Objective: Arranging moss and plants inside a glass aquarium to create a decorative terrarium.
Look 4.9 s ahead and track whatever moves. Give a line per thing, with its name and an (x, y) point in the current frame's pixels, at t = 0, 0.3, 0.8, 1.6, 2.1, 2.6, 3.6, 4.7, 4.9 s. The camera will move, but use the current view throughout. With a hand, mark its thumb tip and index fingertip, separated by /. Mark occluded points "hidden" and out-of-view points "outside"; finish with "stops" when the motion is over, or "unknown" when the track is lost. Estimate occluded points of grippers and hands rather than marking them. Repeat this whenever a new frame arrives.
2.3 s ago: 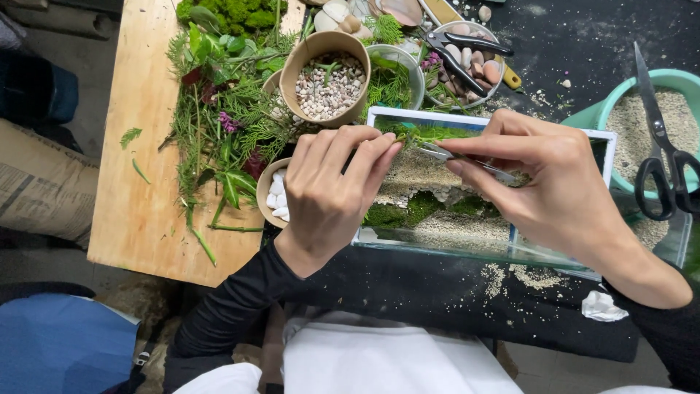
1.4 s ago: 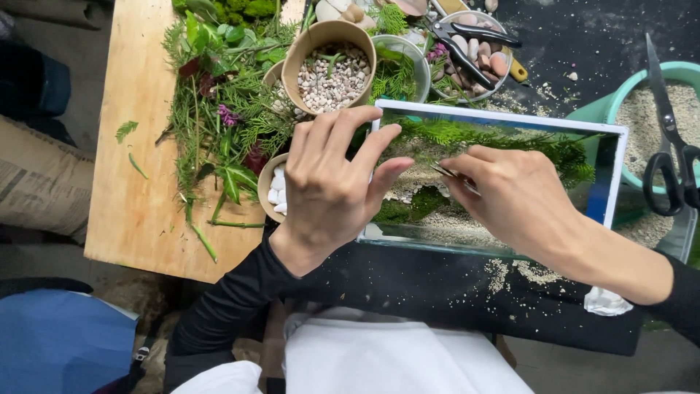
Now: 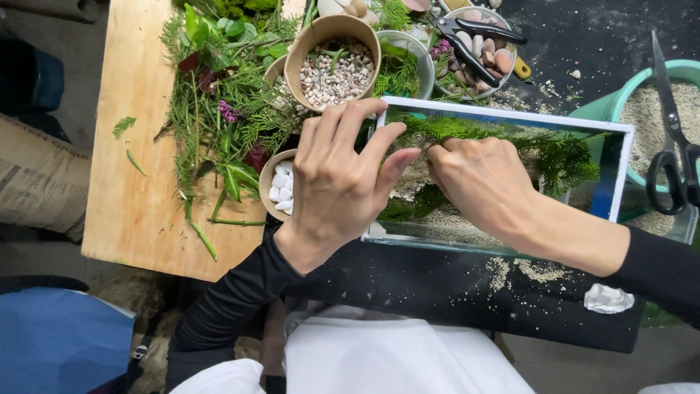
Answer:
metal tweezers: hidden hidden hidden hidden hidden hidden (541, 161) (450, 10) (422, 21)
brown paper cup of mixed gravel: (334, 63) (334, 63) (334, 63) (334, 63) (334, 63) (334, 63) (334, 66) (297, 58) (291, 55)
left hand: (417, 158)/(398, 127) (417, 156)/(398, 125) (417, 154)/(395, 126) (416, 155)/(396, 127) (419, 155)/(396, 127) (418, 154)/(395, 126) (315, 116)/(323, 90) (283, 107)/(291, 96) (280, 105)/(287, 96)
right hand: (432, 158)/(449, 165) (433, 159)/(449, 167) (431, 161)/(452, 165) (433, 161)/(452, 169) (429, 157)/(450, 168) (432, 166)/(452, 172) (542, 181)/(550, 159) (449, 32)/(455, 10) (418, 39)/(415, 22)

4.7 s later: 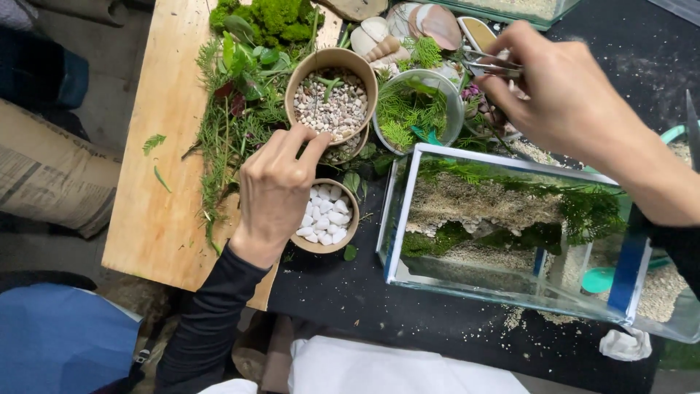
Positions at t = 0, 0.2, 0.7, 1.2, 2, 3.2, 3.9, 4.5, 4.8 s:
metal tweezers: (488, 62) (457, 68) (433, 71) (437, 71) (495, 45) (436, 49) (441, 63) (444, 75) (447, 75)
brown paper cup of mixed gravel: (331, 96) (326, 93) (318, 87) (330, 83) (380, 112) (376, 116) stops
feathery conifer branch: (219, 148) (219, 148) (219, 148) (219, 148) (219, 148) (235, 124) (225, 130) stops
left hand: (314, 141)/(324, 133) (312, 140)/(320, 133) (309, 138)/(317, 131) (318, 133)/(328, 128) (357, 154)/(371, 150) (222, 137)/(219, 108) (171, 127)/(167, 99) (201, 194)/(214, 161) (207, 184)/(212, 176)
right hand: (484, 83)/(492, 62) (452, 84)/(449, 68) (451, 79)/(446, 70) (455, 75)/(457, 72) (483, 63)/(495, 39) (417, 65)/(420, 43) (429, 75)/(432, 61) (428, 92)/(430, 73) (428, 92)/(430, 73)

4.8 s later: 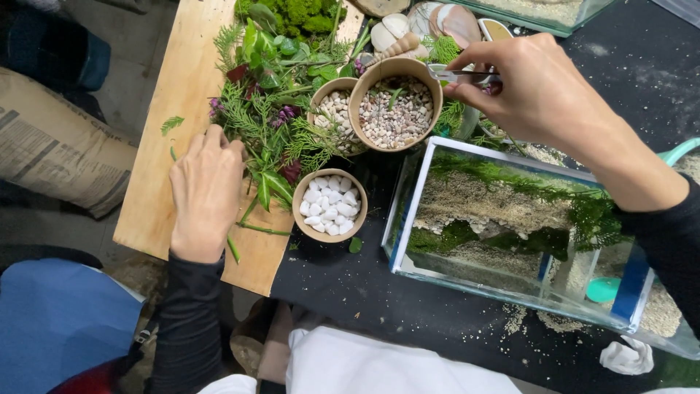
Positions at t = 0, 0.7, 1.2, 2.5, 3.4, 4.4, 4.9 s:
metal tweezers: (468, 74) (444, 80) (359, 114) (453, 127) (529, 205) (551, 230) (492, 218)
thin green plant sprig: hidden hidden hidden (414, 138) (488, 186) (518, 204) (479, 206)
left hand: (223, 168)/(229, 160) (255, 137)/(246, 125) (322, 127)/(314, 118) (389, 139)/(399, 131) (452, 177)/(473, 163) (474, 182)/(471, 166) (475, 180)/(463, 160)
right hand: (448, 90)/(452, 71) (430, 83)/(426, 80) (363, 110)/(335, 96) (426, 142)/(424, 139) (512, 214)/(504, 184) (534, 238)/(537, 211) (490, 220)/(499, 212)

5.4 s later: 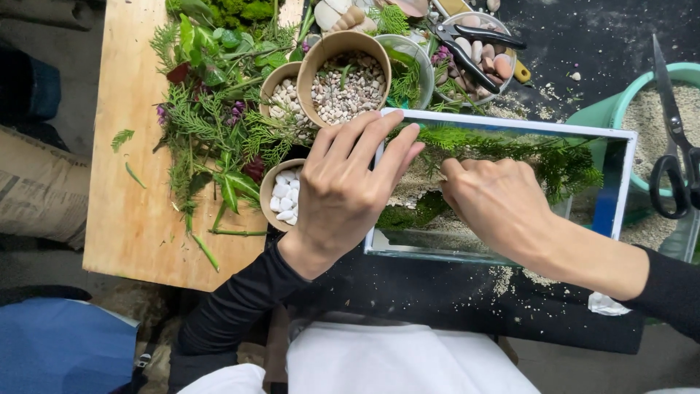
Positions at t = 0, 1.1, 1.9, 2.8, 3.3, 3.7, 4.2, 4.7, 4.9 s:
right hand: (448, 179)/(465, 187) (437, 176)/(463, 187) (437, 173)/(463, 192) (441, 168)/(462, 184) (438, 172)/(463, 188) (440, 178)/(462, 180) (434, 169)/(458, 177) (439, 166)/(456, 168) (439, 171)/(455, 172)

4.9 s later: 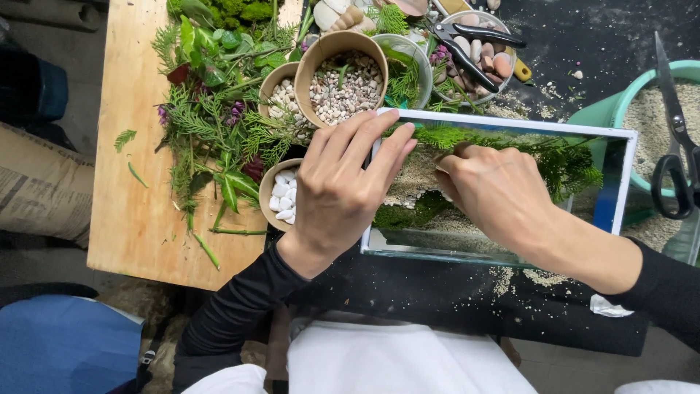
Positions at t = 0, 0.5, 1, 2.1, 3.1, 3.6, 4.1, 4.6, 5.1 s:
right hand: (438, 170)/(454, 170) (446, 167)/(456, 163) (442, 170)/(450, 153) (458, 185)/(480, 186) (460, 174)/(465, 178) (468, 167)/(466, 177) (465, 170)/(467, 179) (461, 165)/(468, 178) (454, 171)/(469, 182)

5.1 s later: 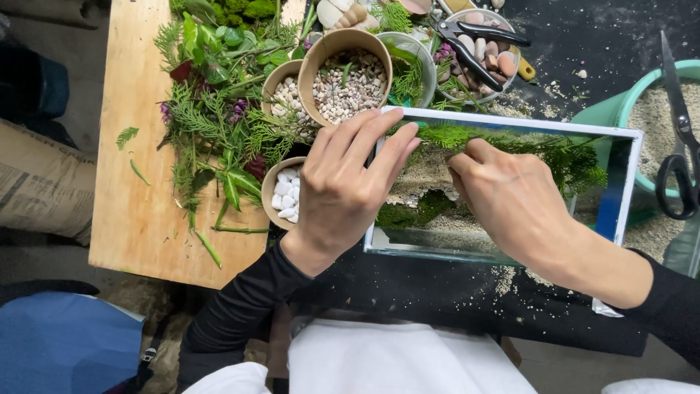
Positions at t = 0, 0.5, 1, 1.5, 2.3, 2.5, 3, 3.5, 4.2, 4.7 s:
metal tweezers: hidden hidden hidden (502, 169) (510, 173) (505, 166) (484, 161) (484, 160) (499, 170) (493, 169)
left hand: (415, 137)/(410, 125) (417, 138)/(410, 125) (417, 139)/(409, 126) (441, 168)/(416, 141) (427, 155)/(421, 152) (424, 153)/(419, 149) (418, 146)/(419, 145) (420, 149)/(423, 141) (413, 152)/(425, 140) (424, 155)/(422, 141)
right hand: (458, 170)/(473, 181) (464, 170)/(468, 178) (461, 167)/(466, 175) (497, 176)/(487, 162) (503, 179)/(487, 163) (504, 179)/(491, 160) (499, 171)/(492, 157) (499, 170)/(491, 156) (495, 179)/(488, 160) (494, 178)/(492, 161)

